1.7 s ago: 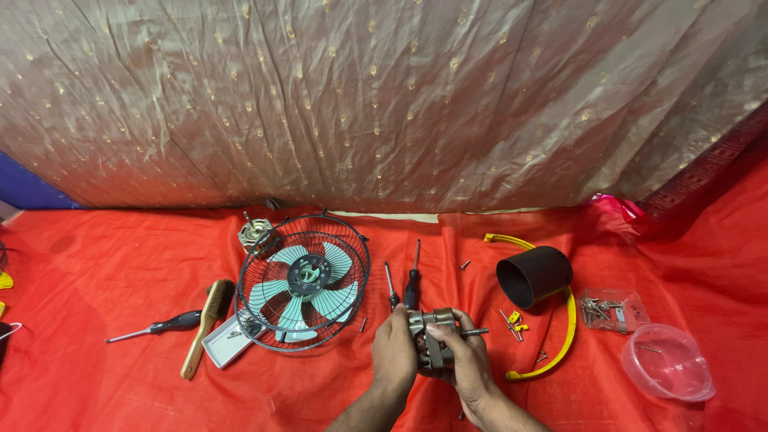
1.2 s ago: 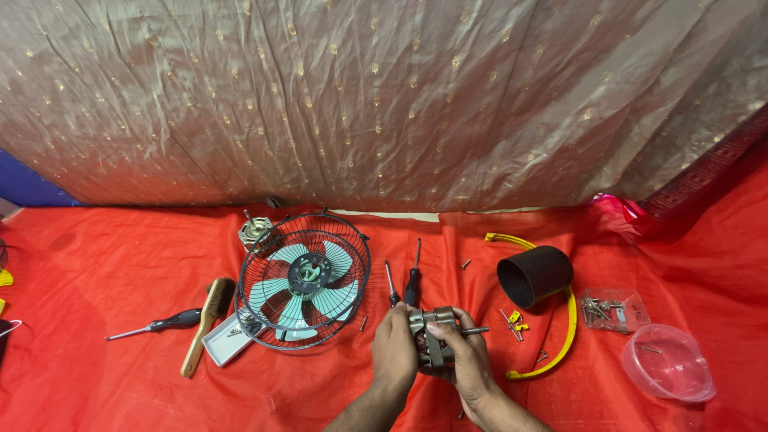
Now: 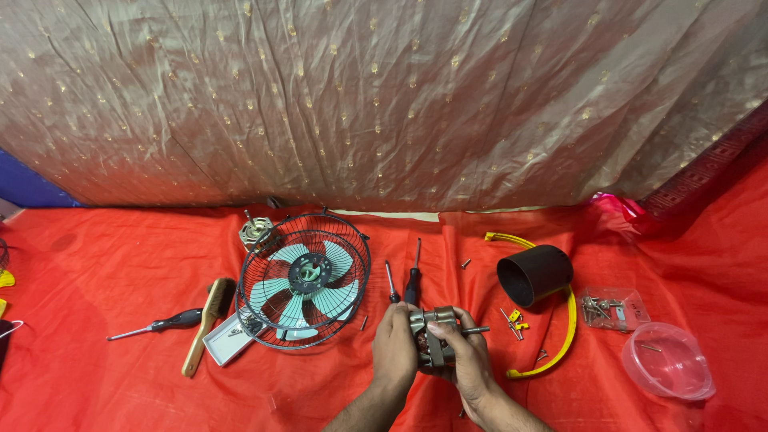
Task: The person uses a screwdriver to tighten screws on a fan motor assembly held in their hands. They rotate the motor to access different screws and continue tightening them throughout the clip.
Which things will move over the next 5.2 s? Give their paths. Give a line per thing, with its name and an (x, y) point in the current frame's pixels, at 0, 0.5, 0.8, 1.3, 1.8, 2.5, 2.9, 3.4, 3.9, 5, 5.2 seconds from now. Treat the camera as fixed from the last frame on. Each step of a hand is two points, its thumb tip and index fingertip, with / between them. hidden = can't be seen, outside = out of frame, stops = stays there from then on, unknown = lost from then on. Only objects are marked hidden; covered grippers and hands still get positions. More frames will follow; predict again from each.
metal fan motor with long shaft: (436, 337) (436, 337) (432, 336) (432, 336) (434, 335) (434, 336) (434, 336) (434, 337) (434, 337) (433, 336) (430, 318)
left hand: (400, 305)/(419, 318) (400, 304)/(418, 317) (394, 301)/(419, 316) (396, 304)/(420, 314) (396, 302)/(419, 314) (394, 301)/(419, 314) (393, 297)/(421, 317) (396, 301)/(422, 318) (396, 301)/(422, 316) (395, 299)/(420, 314) (384, 281)/(419, 294)
right hand: (433, 318)/(435, 313) (433, 316)/(435, 311) (429, 325)/(434, 311) (428, 326)/(435, 311) (430, 326)/(436, 312) (430, 326)/(436, 312) (432, 326)/(438, 311) (431, 327)/(437, 312) (430, 328)/(438, 312) (430, 329)/(438, 311) (425, 315)/(435, 291)

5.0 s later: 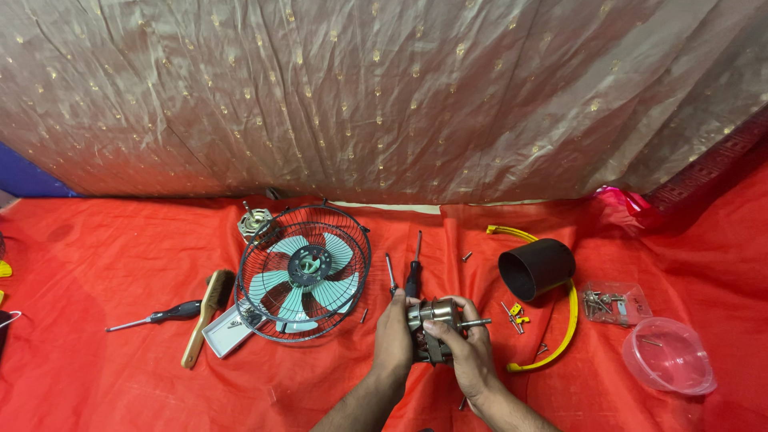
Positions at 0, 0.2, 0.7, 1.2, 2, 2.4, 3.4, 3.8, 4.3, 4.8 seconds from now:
metal fan motor with long shaft: (433, 329) (431, 311) (432, 272) (436, 271) (466, 277) (469, 279) (503, 291) (492, 296) (482, 301) (472, 302)
left hand: (396, 291)/(421, 307) (384, 274)/(420, 287) (378, 241)/(427, 239) (395, 234)/(429, 226) (418, 227)/(448, 220) (399, 229)/(433, 219) (391, 297)/(404, 305) (407, 315)/(415, 321) (421, 279)/(436, 283) (487, 334)/(460, 273)
right hand: (431, 322)/(439, 304) (425, 309)/(436, 284) (414, 301)/(438, 240) (425, 301)/(455, 233) (501, 251)/(456, 253) (503, 251)/(460, 253) (538, 265)/(495, 266) (526, 271)/(479, 269) (517, 267)/(467, 269) (497, 275)/(464, 281)

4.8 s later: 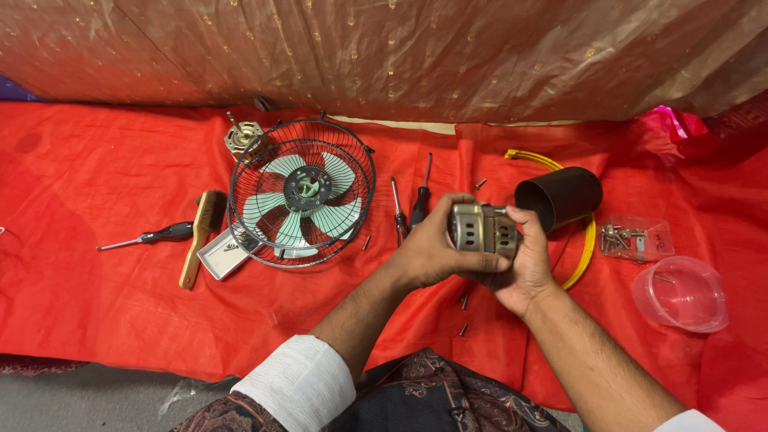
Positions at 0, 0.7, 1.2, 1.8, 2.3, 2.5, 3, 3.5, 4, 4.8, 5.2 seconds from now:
metal fan motor with long shaft: (484, 234) (454, 242) (450, 238) (402, 252) (403, 252) (405, 249) (421, 249) (432, 247) (458, 249) (452, 250) (451, 250)
small metal screw: hidden hidden hidden (503, 273) (506, 258) (498, 252) hidden hidden hidden hidden hidden
left hand: (498, 268)/(473, 202) (470, 255)/(444, 214) (455, 267)/(442, 206) (412, 255)/(395, 232) (413, 253)/(395, 234) (413, 246)/(397, 229) (403, 227)/(429, 240) (398, 212)/(445, 239) (405, 249)/(402, 245) (413, 276)/(415, 248) (394, 264)/(412, 243)
right hand: (514, 206)/(476, 211) (476, 221)/(454, 228) (470, 231)/(451, 231) (498, 248)/(493, 253) (507, 234)/(502, 234) (502, 237)/(506, 233) (438, 252)/(424, 210) (428, 261)/(433, 213) (444, 263)/(478, 227) (439, 277)/(462, 224) (438, 273)/(461, 223)

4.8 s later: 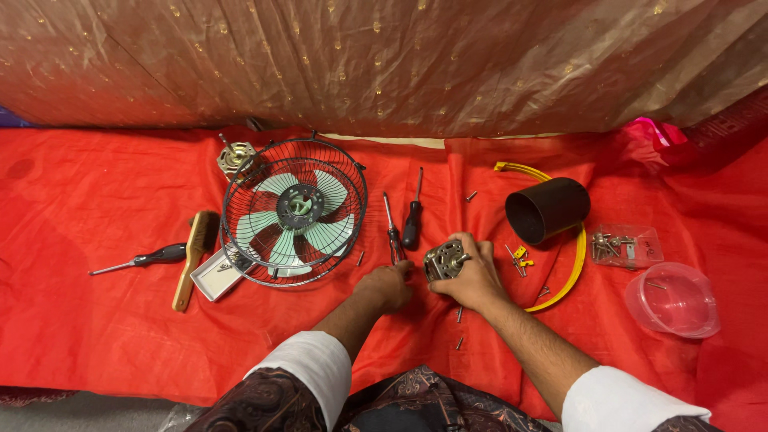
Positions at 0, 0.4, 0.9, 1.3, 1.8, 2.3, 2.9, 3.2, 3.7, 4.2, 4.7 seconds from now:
black screwdriver with silver end cap: (394, 236) (395, 229) (392, 210) (391, 233) (388, 222) (418, 215) (416, 220) (424, 225) (434, 247) (444, 268) (456, 266)
left hand: (408, 289)/(410, 261) (389, 278)/(406, 256) (400, 203)/(393, 190) (397, 223)/(389, 209) (398, 220)/(390, 208) (429, 210)/(413, 210) (435, 213)/(415, 202) (433, 215)/(412, 208) (433, 207)/(412, 209) (428, 202)/(409, 208) (422, 208)/(409, 199)
right hand: (434, 289)/(456, 235) (433, 285)/(454, 235) (433, 289)/(450, 236) (434, 289)/(447, 238) (434, 289)/(446, 238) (433, 292)/(446, 240) (434, 290)/(444, 241) stops

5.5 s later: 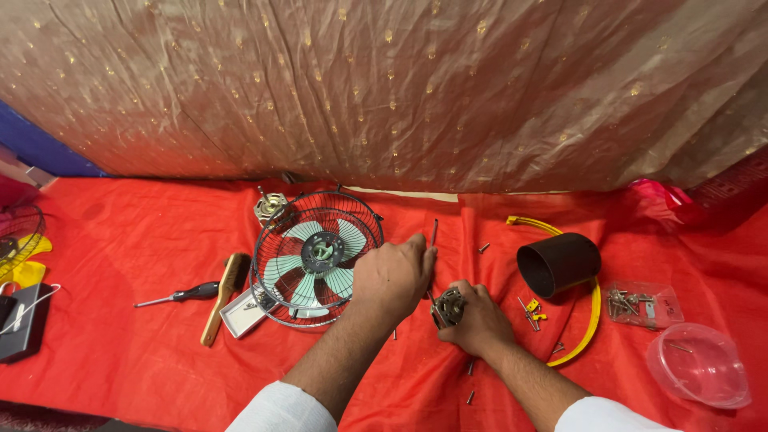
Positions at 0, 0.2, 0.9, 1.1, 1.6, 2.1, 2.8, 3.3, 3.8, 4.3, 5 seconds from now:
left hand: (432, 251)/(414, 261) (433, 257)/(416, 254) (446, 259)/(427, 265) (445, 258)/(428, 256) (440, 258)/(427, 254) (435, 254)/(421, 257) stops

